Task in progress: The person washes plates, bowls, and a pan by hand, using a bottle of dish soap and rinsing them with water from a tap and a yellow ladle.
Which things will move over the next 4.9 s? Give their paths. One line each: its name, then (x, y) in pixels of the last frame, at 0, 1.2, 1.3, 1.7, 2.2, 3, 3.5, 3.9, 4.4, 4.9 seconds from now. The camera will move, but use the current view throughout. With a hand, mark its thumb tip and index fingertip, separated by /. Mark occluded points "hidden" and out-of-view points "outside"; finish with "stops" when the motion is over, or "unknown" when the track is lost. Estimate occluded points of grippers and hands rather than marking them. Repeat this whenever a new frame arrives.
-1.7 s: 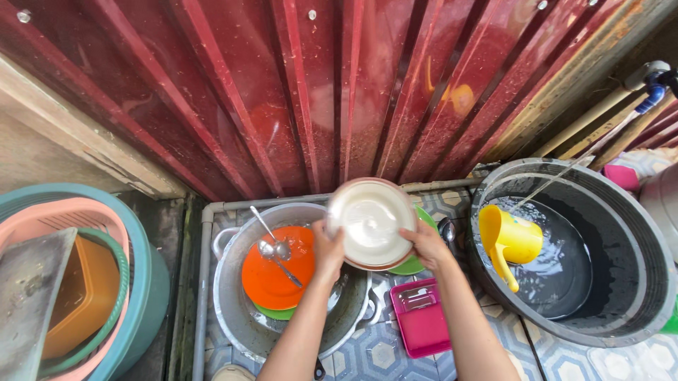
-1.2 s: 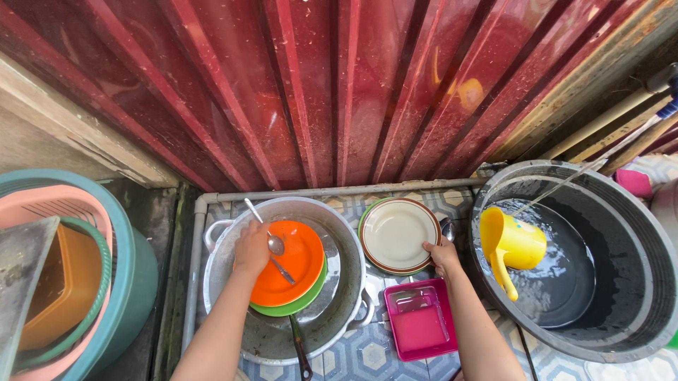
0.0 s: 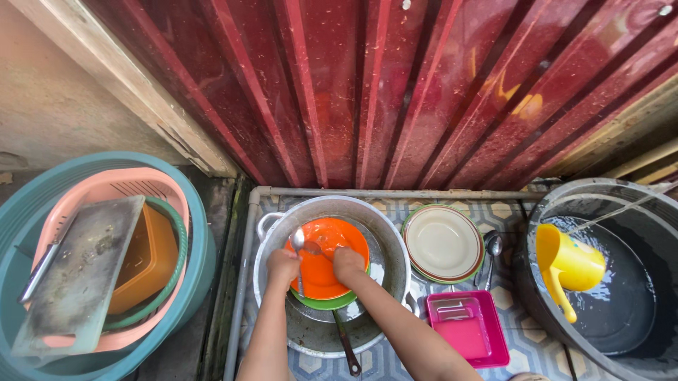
metal spoon with shiny handle: (299, 257) (496, 253) stops
metal spoon: (321, 253) (495, 255) stops
orange plate: (326, 257) (330, 254) (332, 254) (330, 257) (319, 253) (429, 220) (458, 241) (451, 242) (467, 255) (467, 255)
lime green round plate: hidden hidden hidden hidden (350, 261) (347, 259) (352, 260) (350, 262) (343, 242) (341, 240)
left hand: (302, 258)/(297, 259) (304, 266)/(282, 252) (304, 267)/(280, 254) (302, 269)/(283, 265) (296, 246)/(290, 236) (318, 234)/(314, 229) (319, 265)/(305, 256) (321, 258)/(311, 245) (323, 228)/(324, 218) (320, 224)/(325, 212)
right hand: (341, 258)/(340, 256) (489, 272)/(494, 257) (490, 277)/(494, 262) (475, 250)/(484, 233) (398, 248)/(396, 234) (460, 233)/(460, 223) (480, 254)/(484, 248) (468, 256)/(489, 245) (353, 268)/(332, 241) (356, 265)/(339, 237)

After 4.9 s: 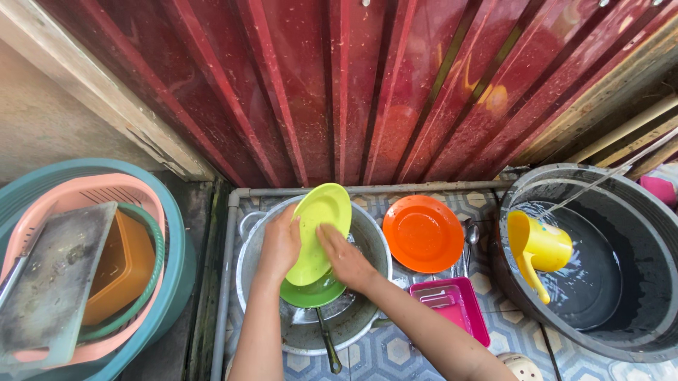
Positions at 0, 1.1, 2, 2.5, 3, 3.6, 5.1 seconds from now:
lime green round plate: (318, 233) (432, 214) (429, 236) stops
metal spoon: hidden (324, 249) (325, 234) (393, 261) (483, 238) (479, 244) (479, 244)
green plate stacked on a lime plate: (314, 288) (314, 288) (314, 288) (314, 288) (321, 265) stops
small square lime dish: hidden (324, 251) (324, 251) (324, 251) (324, 251) (329, 253) (343, 238)
left hand: (297, 218)/(302, 206) (322, 230)/(317, 220) (318, 251)/(315, 251) (364, 246)/(360, 247) (305, 264)/(295, 264) (291, 262)/(282, 247) (294, 253)/(283, 246)
right hand: (336, 258)/(319, 231) (452, 235)/(456, 225) (432, 248)/(452, 240) (386, 259)/(386, 260) (476, 261)/(479, 254) (445, 240)/(446, 231) (368, 232)/(369, 227)

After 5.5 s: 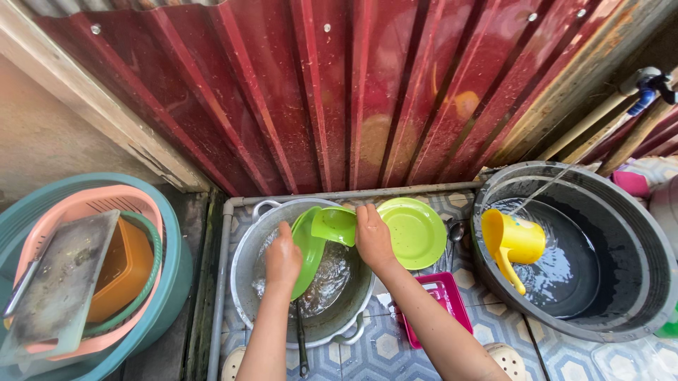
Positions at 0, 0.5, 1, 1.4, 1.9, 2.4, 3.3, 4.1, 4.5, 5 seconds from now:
green plate stacked on a lime plate: (307, 250) (289, 240) (387, 226) (418, 227) (416, 236) stops
small square lime dish: (335, 225) (379, 212) (435, 199) (431, 226) (422, 235) stops
metal ladle with dark handle: (300, 330) (300, 330) (300, 330) (300, 330) (303, 321) (306, 314) (452, 230) (456, 247) stops
two-handled aluminium pot: (302, 273) (302, 273) (302, 273) (302, 273) (302, 273) (302, 273) (302, 273) (311, 276) (313, 278) (314, 285)
left hand: (291, 246)/(283, 228) (262, 242)/(254, 229) (361, 228)/(353, 218) (399, 234)/(382, 225) (353, 236)/(349, 226) (275, 266)/(271, 260) (290, 253)/(289, 246) (258, 266)/(244, 258) (248, 274)/(234, 269) (245, 280)/(240, 272)
right hand: (361, 222)/(360, 217) (405, 221)/(409, 216) (453, 215)/(457, 214) (453, 236)/(456, 234) (427, 240)/(432, 229) (304, 329)/(319, 318) (454, 259)/(458, 255) (446, 256)/(449, 252) (372, 276)/(375, 269) (374, 291)/(371, 282)

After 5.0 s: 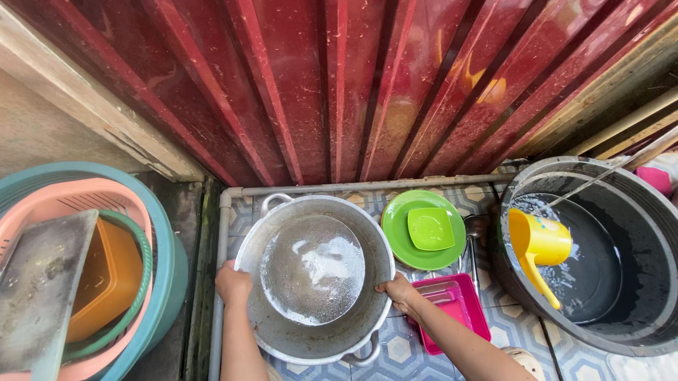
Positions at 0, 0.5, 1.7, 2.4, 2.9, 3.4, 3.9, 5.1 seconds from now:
two-handled aluminium pot: (314, 278) (332, 277) outside outside outside outside outside outside
pink plastic basket: (68, 276) (68, 276) hidden hidden hidden hidden hidden (43, 277)
stained grey cutting board: (41, 292) (41, 292) hidden hidden hidden hidden hidden outside
square orange container: (105, 276) (105, 276) hidden hidden hidden hidden hidden (88, 268)
left hand: (240, 270)/(235, 262) (240, 259)/(237, 249) outside/(676, 293) outside outside outside/(599, 371) (546, 318)/(562, 289) outside
right hand: (376, 287)/(373, 277) (416, 290)/(409, 277) outside outside outside outside outside (110, 195)/(114, 179)

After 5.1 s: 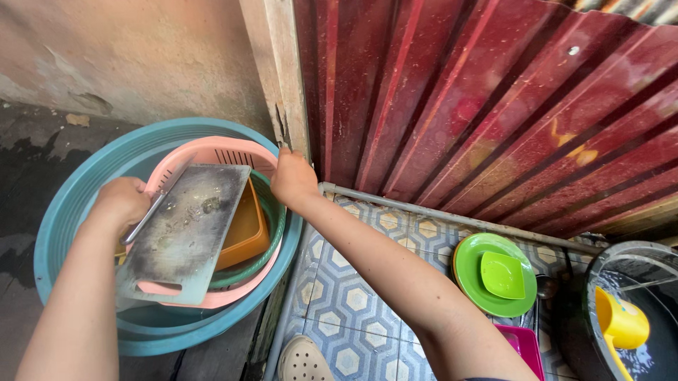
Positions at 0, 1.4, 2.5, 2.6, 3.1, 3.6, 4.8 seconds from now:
pink plastic basket: (209, 222) (404, 243) (376, 257) stops
stained grey cutting board: (186, 233) (387, 251) (410, 277) (431, 275) (449, 268) (460, 283) (460, 283)
kitchen knife: (157, 203) (352, 204) (360, 249) (359, 247) (328, 230) (343, 215) (365, 223)
square orange container: (242, 224) (434, 248) (382, 262) (382, 262) (382, 262) (378, 256) (507, 240)
dark green woven-pattern bowl: (239, 235) (424, 256) (392, 264) stops
left hand: (148, 198)/(146, 195) (341, 207)/(340, 202) (361, 258)/(352, 256) (360, 260)/(351, 256) (333, 246)/(325, 242) (341, 234)/(330, 227) (363, 238)/(355, 237)
right hand: (280, 172)/(284, 160) (463, 219)/(466, 215) (413, 270)/(418, 280) (434, 266)/(439, 275) (461, 261)/(464, 267) (392, 290)/(396, 260) (522, 268)/(517, 267)

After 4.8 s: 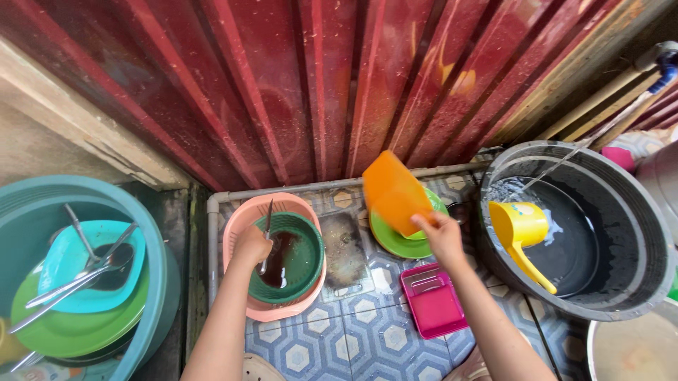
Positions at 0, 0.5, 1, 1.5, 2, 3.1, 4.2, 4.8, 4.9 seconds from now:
kitchen knife: (267, 228) (246, 222) (245, 228) (243, 234) (212, 186) (304, 199) (228, 199) (291, 218) (323, 221)
square orange container: (397, 194) (362, 222) (367, 222) (370, 217) (332, 255) (288, 276) (288, 276) hidden hidden
dark green woven-pattern bowl: (284, 257) (279, 256) (278, 259) (276, 265) (260, 226) (358, 228) (298, 253) (257, 256) (258, 255)
left hand: (269, 243)/(262, 245) (253, 246)/(242, 237) (247, 248)/(239, 243) (245, 246)/(239, 242) (216, 207)/(206, 203) (310, 212)/(299, 216) (231, 212)/(228, 213) (297, 232)/(298, 224) (329, 240)/(328, 235)
right hand: (418, 216)/(418, 215) (379, 257)/(386, 248) (382, 254)/(389, 246) (384, 250)/(395, 244) (347, 279)/(353, 270) (380, 266)/(396, 254) (333, 285)/(343, 267) (303, 296)/(309, 250) (329, 270)/(327, 248)

